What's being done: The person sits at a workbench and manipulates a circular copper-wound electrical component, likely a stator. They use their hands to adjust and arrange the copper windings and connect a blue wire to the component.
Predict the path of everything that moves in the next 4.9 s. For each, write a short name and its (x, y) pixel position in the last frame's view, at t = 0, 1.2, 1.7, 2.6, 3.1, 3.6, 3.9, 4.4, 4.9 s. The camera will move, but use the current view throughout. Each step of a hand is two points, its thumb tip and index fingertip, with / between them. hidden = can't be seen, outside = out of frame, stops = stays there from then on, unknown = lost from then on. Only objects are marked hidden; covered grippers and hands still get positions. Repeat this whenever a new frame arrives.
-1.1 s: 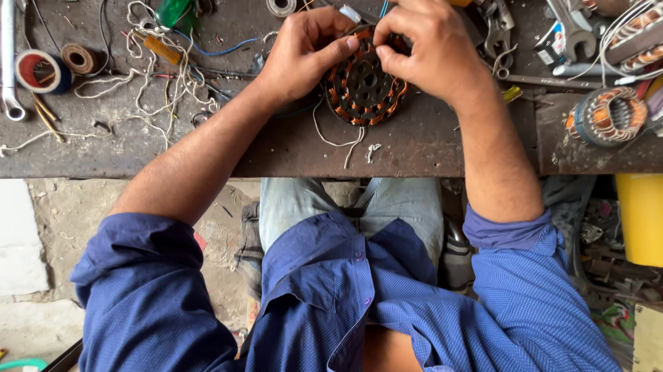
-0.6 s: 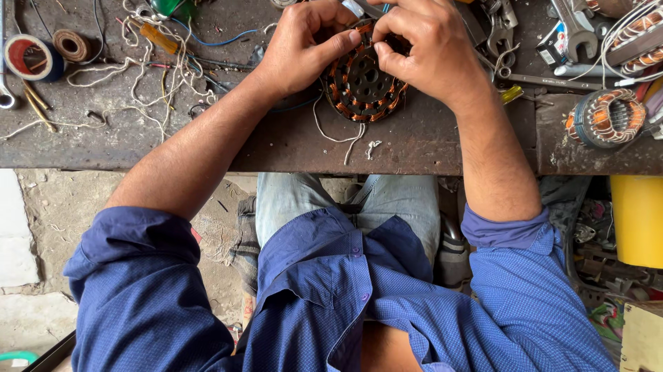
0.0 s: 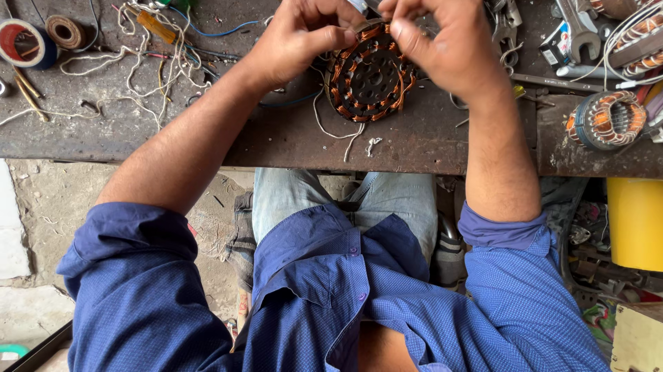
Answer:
right hand: (393, 32)/(398, 28) (377, 87)/(377, 49) (412, 20)/(397, 42) (403, 8)/(399, 37) (398, 16)/(396, 46) (378, 42)/(387, 35) (388, 57)/(393, 43) (386, 55)/(394, 44) (380, 63)/(390, 49)

